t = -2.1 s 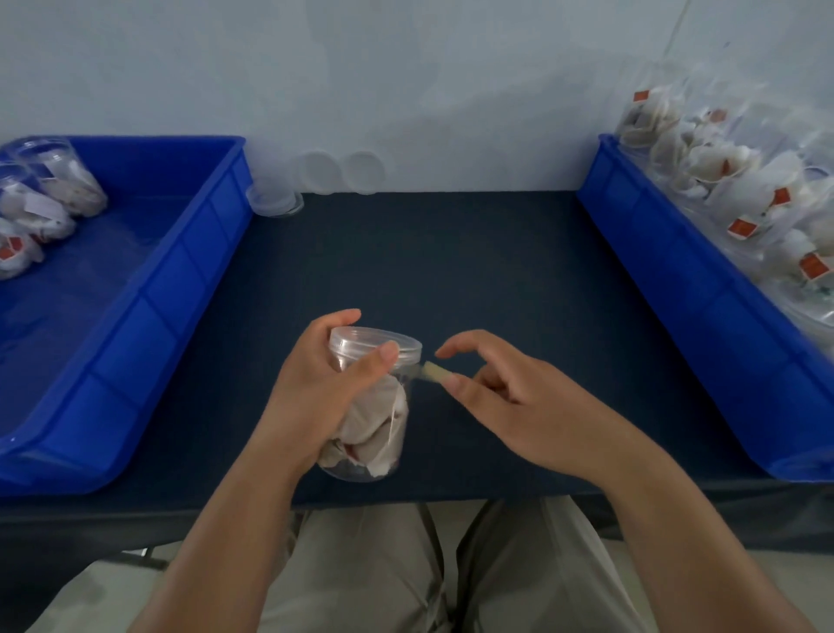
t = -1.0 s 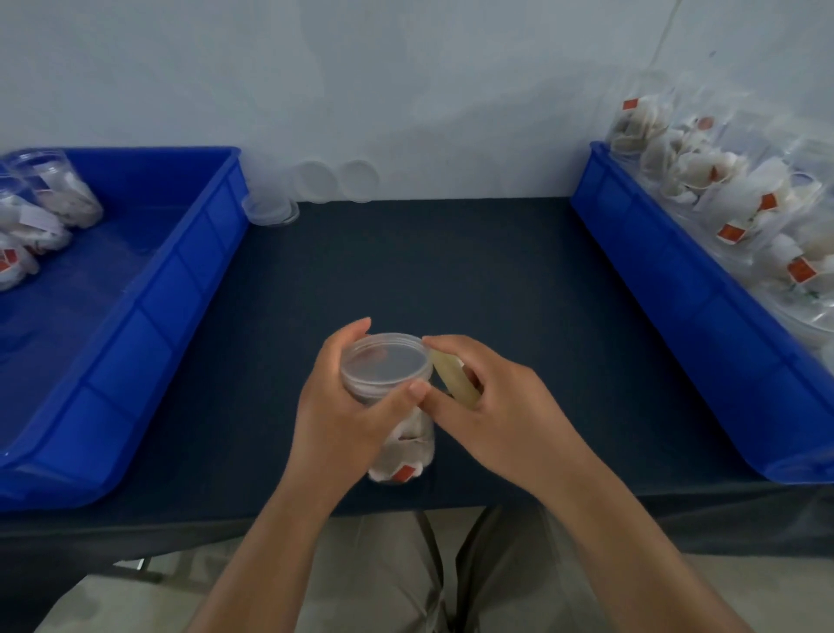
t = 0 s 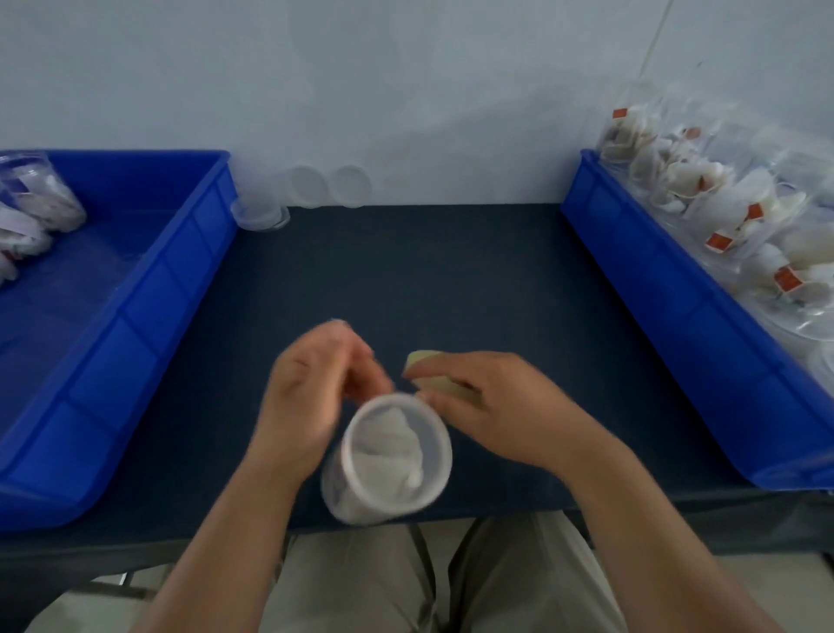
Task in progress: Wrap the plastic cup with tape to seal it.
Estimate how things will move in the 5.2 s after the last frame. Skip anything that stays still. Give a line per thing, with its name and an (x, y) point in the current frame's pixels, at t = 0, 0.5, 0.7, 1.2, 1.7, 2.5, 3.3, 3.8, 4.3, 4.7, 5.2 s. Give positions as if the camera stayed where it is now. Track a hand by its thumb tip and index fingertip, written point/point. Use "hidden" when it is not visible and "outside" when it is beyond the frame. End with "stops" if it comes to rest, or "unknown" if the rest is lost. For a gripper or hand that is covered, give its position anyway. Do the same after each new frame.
clear plastic cup of tea bags: (387, 459) (392, 433) (392, 427) (378, 402) (389, 382) (385, 416) (379, 415) (380, 418) (378, 414) (362, 417) (374, 414)
yellowish tape roll: (446, 375) (441, 347) (451, 352) (473, 365) (467, 374) (462, 367) (474, 375) (459, 377) (452, 389) (460, 373) (454, 366)
left hand: (349, 323)/(371, 359) (298, 283)/(340, 309) (372, 424)/(321, 378) (394, 419)/(356, 338) (416, 396)/(360, 318) (384, 359)/(381, 328) (399, 376)/(373, 320) (384, 371)/(385, 344) (409, 384)/(374, 328) (373, 371)/(362, 323) (366, 361)/(372, 321)
right hand: (414, 397)/(402, 374) (419, 351)/(418, 328) (426, 359)/(426, 334) (451, 369)/(444, 338) (440, 380)/(429, 350) (427, 365)/(418, 340) (451, 375)/(446, 355) (416, 383)/(415, 345) (411, 395)/(412, 356) (433, 385)/(420, 349) (410, 384)/(412, 341)

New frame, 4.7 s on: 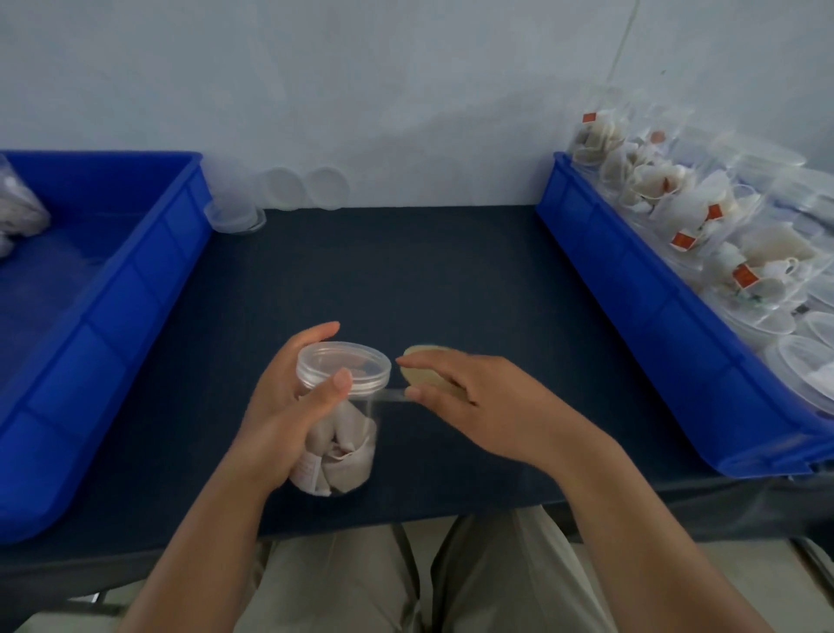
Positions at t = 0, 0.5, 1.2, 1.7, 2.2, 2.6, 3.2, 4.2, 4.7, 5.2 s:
clear plastic cup of tea bags: (338, 419) (349, 415) (331, 413) (341, 419) (337, 404) (323, 393) (320, 390) (301, 398) (356, 408) (371, 402)
yellowish tape roll: (435, 372) (429, 365) (415, 390) (420, 377) (474, 372) (468, 343) (433, 354) (507, 322) (468, 371) (466, 373)
left hand: (348, 372)/(338, 324) (339, 362)/(348, 322) (358, 380)/(333, 326) (366, 399)/(351, 337) (380, 401)/(335, 342) (366, 392)/(320, 333) (325, 385)/(314, 309) (320, 394)/(277, 294) (388, 400)/(338, 318) (398, 381)/(349, 300)
right hand: (408, 385)/(396, 349) (384, 384)/(387, 342) (393, 402)/(398, 363) (393, 380)/(392, 389) (406, 363)/(414, 383) (413, 340)/(418, 363) (403, 367)/(408, 378) (461, 335)/(460, 337) (412, 393)/(404, 350) (390, 364)/(391, 321)

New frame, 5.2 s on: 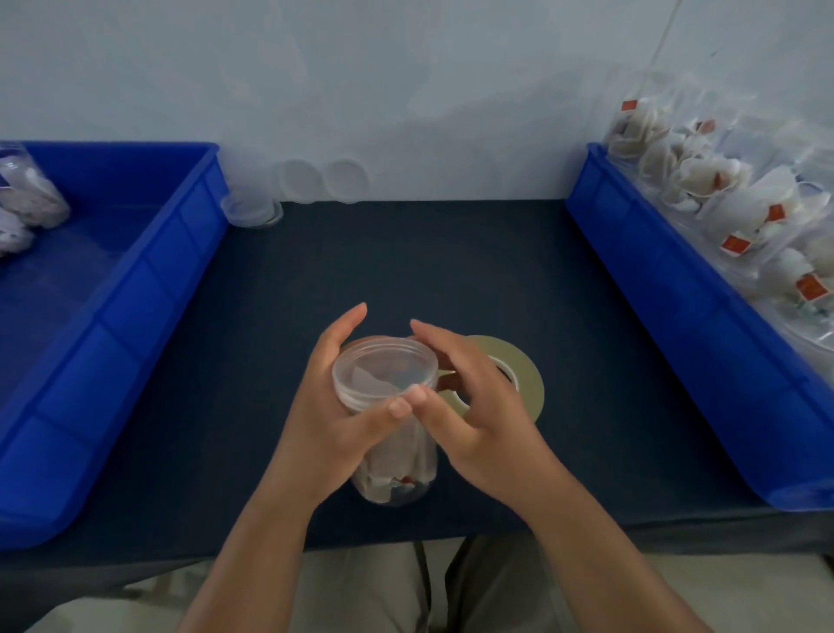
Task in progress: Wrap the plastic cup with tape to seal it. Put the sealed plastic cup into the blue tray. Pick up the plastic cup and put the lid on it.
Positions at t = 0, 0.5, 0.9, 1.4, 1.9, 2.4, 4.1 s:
clear plastic cup of tea bags: (390, 420) (383, 420) (441, 416) (717, 365) outside outside hidden
left hand: (419, 401)/(367, 306) (388, 380)/(363, 305) (324, 345)/(364, 304) (331, 381)/(350, 365) (343, 380)/(353, 370) (356, 390)/(363, 377) unknown
right hand: (412, 382)/(412, 330) (415, 392)/(413, 333) (452, 422)/(467, 335) unknown

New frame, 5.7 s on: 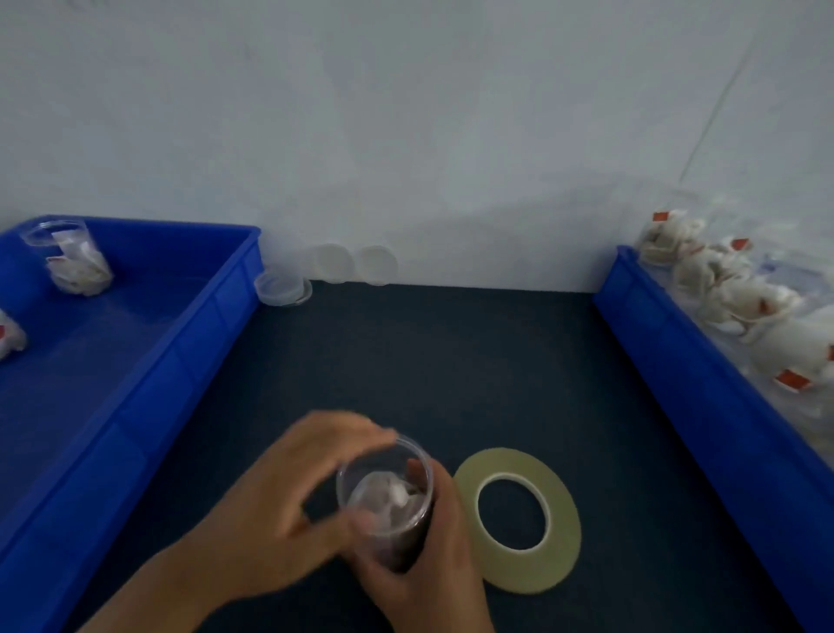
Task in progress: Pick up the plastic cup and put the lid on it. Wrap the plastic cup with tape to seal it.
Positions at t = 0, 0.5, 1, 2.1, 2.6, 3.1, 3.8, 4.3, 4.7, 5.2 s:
clear plastic cup of tea bags: (387, 501) (384, 496) (381, 492) (388, 524) (396, 519) (390, 591) (376, 609) (406, 561) (397, 563) (354, 565)
clear round plastic lid: (280, 283) (285, 275) (283, 295) (384, 496) (386, 502) (401, 561) (372, 583) (404, 545) (399, 528) (358, 526)
clear round plastic lid: (281, 291) (289, 285) (285, 303) (276, 324) stops
left hand: (379, 507)/(396, 443) (297, 320)/(281, 309) (294, 327)/(282, 327) (406, 448)/(413, 418) (451, 584)/(442, 479) (427, 610)/(451, 596) outside/(443, 568) (461, 590)/(441, 506) (468, 619)/(407, 468) (404, 570)/(368, 449)

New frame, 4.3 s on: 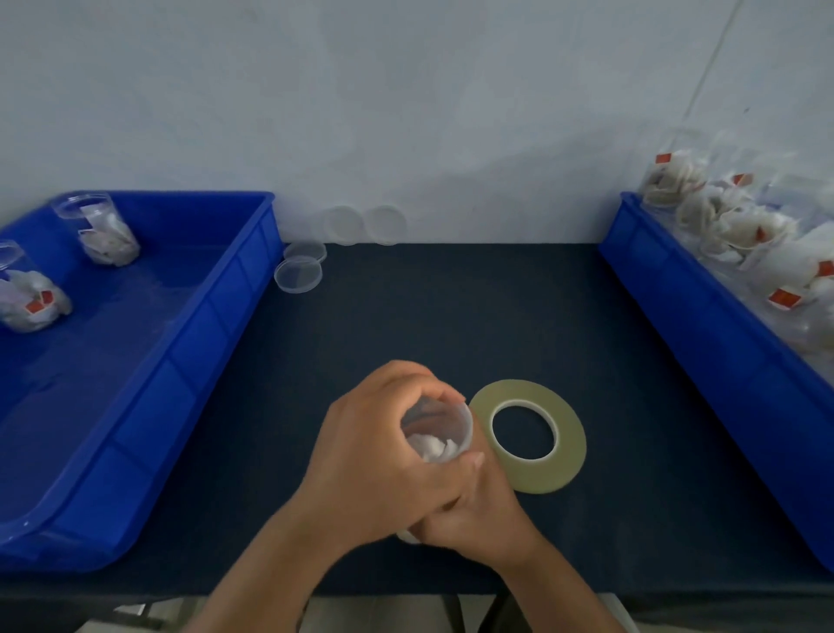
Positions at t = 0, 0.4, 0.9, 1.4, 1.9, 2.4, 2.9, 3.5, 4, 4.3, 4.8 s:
yellowish tape roll: (525, 435) (525, 435) (525, 435) (525, 440) (515, 462) (508, 480) (528, 449) (501, 417) (476, 409) stops
clear plastic cup of tea bags: (430, 457) (424, 445) (389, 440) (395, 423) (395, 423) (395, 423) (395, 423) (391, 414) (404, 451) stops
clear round plastic lid: (430, 423) (423, 422) (389, 418) (391, 396) (391, 396) (391, 396) (391, 396) (389, 390) (404, 394) stops
left hand: (478, 463)/(459, 401) (486, 483)/(428, 372) (429, 456)/(393, 362) (416, 425)/(341, 338) (476, 444)/(473, 430) (478, 467)/(476, 456) (472, 472)/(462, 478) (439, 427)/(362, 355) (406, 408)/(396, 369) (451, 444)/(400, 379) (427, 412)/(399, 381)
right hand: (403, 489)/(421, 410) (385, 482)/(427, 399) (390, 508)/(440, 383) (506, 477)/(518, 463) (497, 534)/(513, 509) (510, 521)/(506, 512) (490, 491)/(469, 465) (475, 429)/(467, 437) (454, 413)/(452, 438) (455, 414)/(455, 438) (447, 418)/(448, 435)

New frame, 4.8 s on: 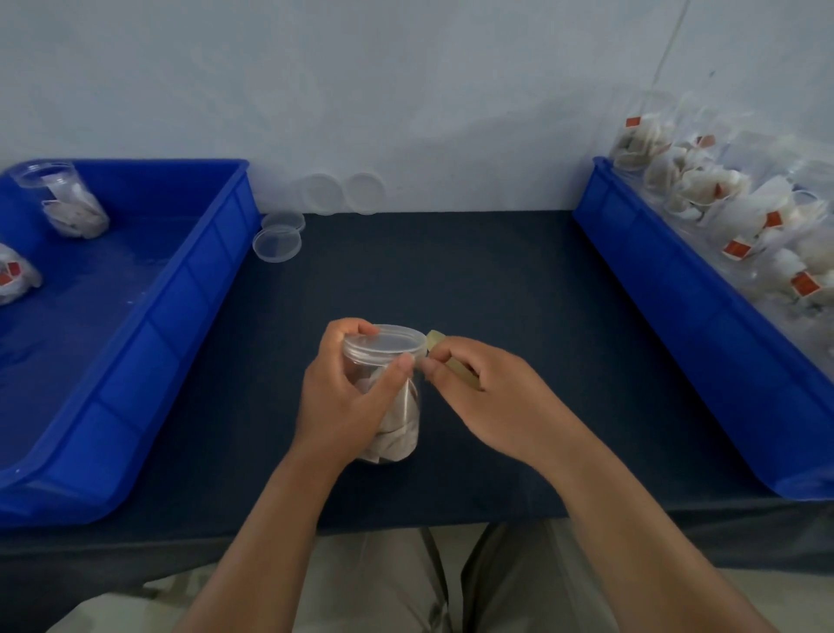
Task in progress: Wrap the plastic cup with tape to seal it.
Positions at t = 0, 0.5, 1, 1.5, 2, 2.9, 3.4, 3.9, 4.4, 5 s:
yellowish tape roll: (453, 360) (474, 372) (477, 378) (471, 384) (479, 379) (474, 392) (461, 396) (461, 380) (480, 390) (470, 408)
clear plastic cup of tea bags: (386, 394) (381, 430) (394, 427) (402, 409) (381, 417) (402, 408) (375, 414) (381, 445) (399, 439) (382, 431)
clear round plastic lid: (384, 343) (390, 365) (406, 359) (404, 359) (386, 359) (408, 362) (381, 365) (386, 392) (402, 383) (382, 378)
left hand: (406, 357)/(379, 330) (387, 361)/(386, 363) (385, 347)/(400, 336) (419, 371)/(377, 317) (375, 353)/(374, 321) (419, 374)/(395, 340) (382, 382)/(375, 352) (366, 380)/(421, 389) (408, 411)/(381, 343) (405, 406)/(378, 351)
right hand: (426, 363)/(427, 379) (444, 370)/(434, 367) (436, 369)/(424, 364) (421, 384)/(429, 356) (456, 384)/(445, 346) (435, 388)/(435, 360) (438, 409)/(435, 354) (432, 409)/(411, 351) (442, 404)/(431, 360) (428, 425)/(432, 367)

